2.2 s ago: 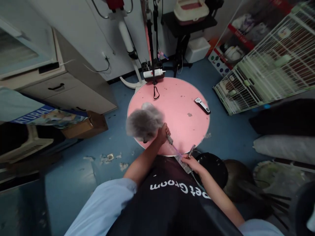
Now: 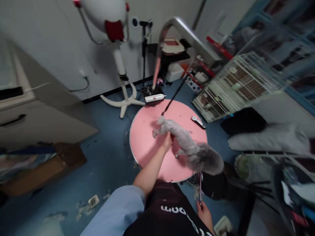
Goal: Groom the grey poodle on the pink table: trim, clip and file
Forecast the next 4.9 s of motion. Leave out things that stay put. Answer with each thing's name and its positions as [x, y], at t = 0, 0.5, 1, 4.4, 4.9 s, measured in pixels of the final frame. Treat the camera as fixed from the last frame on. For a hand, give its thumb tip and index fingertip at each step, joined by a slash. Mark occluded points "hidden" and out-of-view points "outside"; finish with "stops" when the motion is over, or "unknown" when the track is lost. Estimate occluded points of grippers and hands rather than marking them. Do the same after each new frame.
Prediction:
grey poodle: [188, 145] [193, 148] [197, 149] [193, 146] [200, 146]
metal grooming scissors: [201, 190] [195, 199] [209, 214] hidden hidden
white and black electric clipper: [198, 123] [198, 123] [198, 123] [203, 126] [217, 126]
right hand: [197, 202]/[194, 203] [203, 220]/[200, 222] [214, 234]/outside [212, 128]/[211, 130] [216, 120]/[213, 121]

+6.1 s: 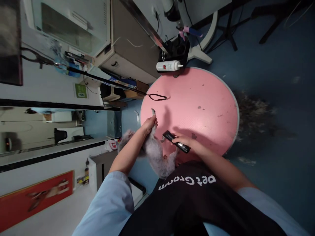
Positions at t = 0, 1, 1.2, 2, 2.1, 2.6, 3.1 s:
white and black electric clipper: [177, 142] [163, 138] [162, 137] [167, 140] [168, 140] [170, 137] [171, 134]
right hand: [171, 141]/[168, 136] [161, 139]/[158, 132] [161, 139]/[159, 133] [163, 140]/[160, 136] [164, 140]/[160, 136] [165, 137]/[162, 133] [167, 134]/[164, 131]

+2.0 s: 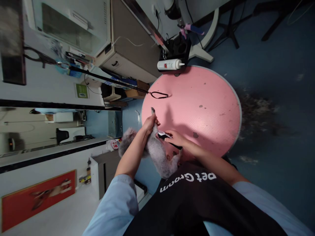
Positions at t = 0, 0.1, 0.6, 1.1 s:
white and black electric clipper: [169, 139] [170, 139] [172, 136] [173, 133]
left hand: [156, 111]/[156, 118] [156, 111]/[156, 118] [159, 112]/[160, 119] [161, 115]/[163, 119]
right hand: [165, 139]/[162, 135] [166, 139]/[162, 135] [167, 136]/[164, 132] [169, 133]/[166, 130]

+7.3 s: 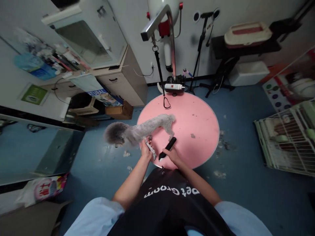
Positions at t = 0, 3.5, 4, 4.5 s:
white and black electric clipper: [167, 148] [200, 169] [157, 133] [152, 139]
right hand: [164, 149]/[167, 150] [200, 160]/[196, 159] [154, 138]/[154, 137] [149, 143]/[149, 142]

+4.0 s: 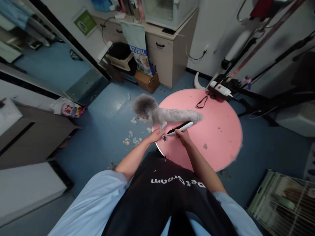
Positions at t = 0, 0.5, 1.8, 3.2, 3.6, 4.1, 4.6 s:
grey poodle: hidden [165, 115] [157, 113] stops
white and black electric clipper: [180, 128] [172, 129] [164, 139] [159, 156] [160, 157] [151, 165] [146, 158]
right hand: [175, 130]/[175, 129] [168, 131]/[169, 131] [159, 138]/[161, 141] [155, 149]/[162, 150] [156, 150]/[163, 150] [145, 156]/[156, 156] [142, 153]/[150, 154]

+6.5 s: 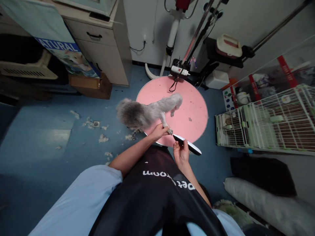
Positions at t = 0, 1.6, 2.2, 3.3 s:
grey poodle: [149, 112] [145, 109] [143, 109] [145, 111]
white and black electric clipper: [187, 144] [186, 139] [184, 139] [180, 150]
left hand: [171, 126]/[169, 128] [168, 126]/[167, 128] [166, 131]/[163, 132] [162, 133]/[159, 135]
right hand: [185, 138]/[183, 140] [182, 133]/[180, 135] [178, 140]/[181, 135] [170, 151]/[176, 143]

